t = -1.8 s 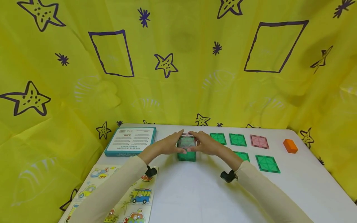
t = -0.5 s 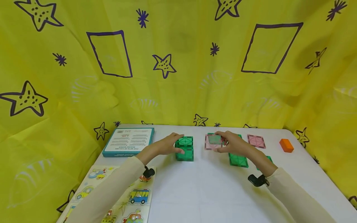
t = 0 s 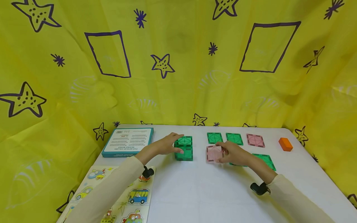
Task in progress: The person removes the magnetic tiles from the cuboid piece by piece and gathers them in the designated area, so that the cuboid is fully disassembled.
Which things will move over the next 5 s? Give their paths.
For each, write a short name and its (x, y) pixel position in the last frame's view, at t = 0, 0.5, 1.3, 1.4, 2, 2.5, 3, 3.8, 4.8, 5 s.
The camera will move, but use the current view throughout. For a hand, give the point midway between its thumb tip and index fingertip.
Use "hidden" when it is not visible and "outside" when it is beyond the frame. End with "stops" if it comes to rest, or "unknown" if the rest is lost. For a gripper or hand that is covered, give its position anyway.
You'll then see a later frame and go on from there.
green square magnetic tile: (184, 154) (184, 154) (184, 154) (184, 154) (184, 154) (183, 154) (183, 154) (184, 156) (191, 166) (197, 170)
right hand: (218, 153) (216, 155) (220, 164) (220, 164) (199, 149) (186, 151) (186, 153) (187, 156) (193, 164) (200, 167)

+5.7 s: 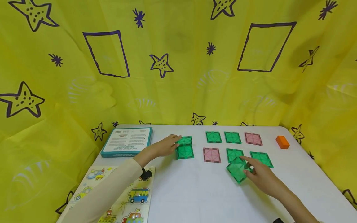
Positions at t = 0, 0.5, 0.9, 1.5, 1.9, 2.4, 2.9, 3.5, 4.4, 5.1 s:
green square magnetic tile: (238, 170) (266, 179) (270, 185) stops
green square magnetic tile: (185, 141) (185, 141) (185, 141) (185, 141) (185, 141) (185, 141) (184, 141) (185, 139) (186, 138) (198, 131)
right hand: (244, 165) (274, 175) (280, 186) (279, 185) (248, 160) (200, 141) (188, 138) (188, 137) (188, 135) (203, 126)

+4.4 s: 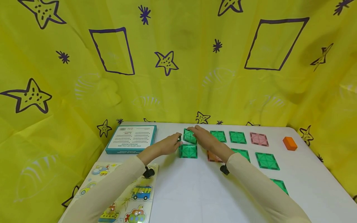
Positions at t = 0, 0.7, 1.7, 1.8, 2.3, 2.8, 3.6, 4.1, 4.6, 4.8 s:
green square magnetic tile: (190, 137) (202, 130) (244, 171) (245, 175) (245, 181) (245, 184) (245, 185) (243, 189) stops
right hand: (192, 133) (207, 125) (247, 164) (247, 168) (247, 175) (247, 177) (242, 186) (223, 162) (196, 149) (192, 151)

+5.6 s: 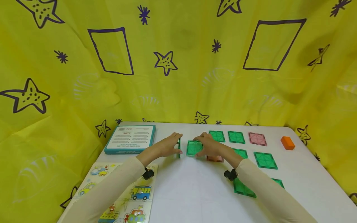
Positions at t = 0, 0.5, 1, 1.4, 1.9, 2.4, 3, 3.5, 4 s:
green square magnetic tile: (195, 148) (210, 147) (218, 169) (216, 177) stops
right hand: (196, 148) (212, 148) (219, 170) (218, 181) (218, 183) (202, 154) (181, 148) (183, 150) unknown

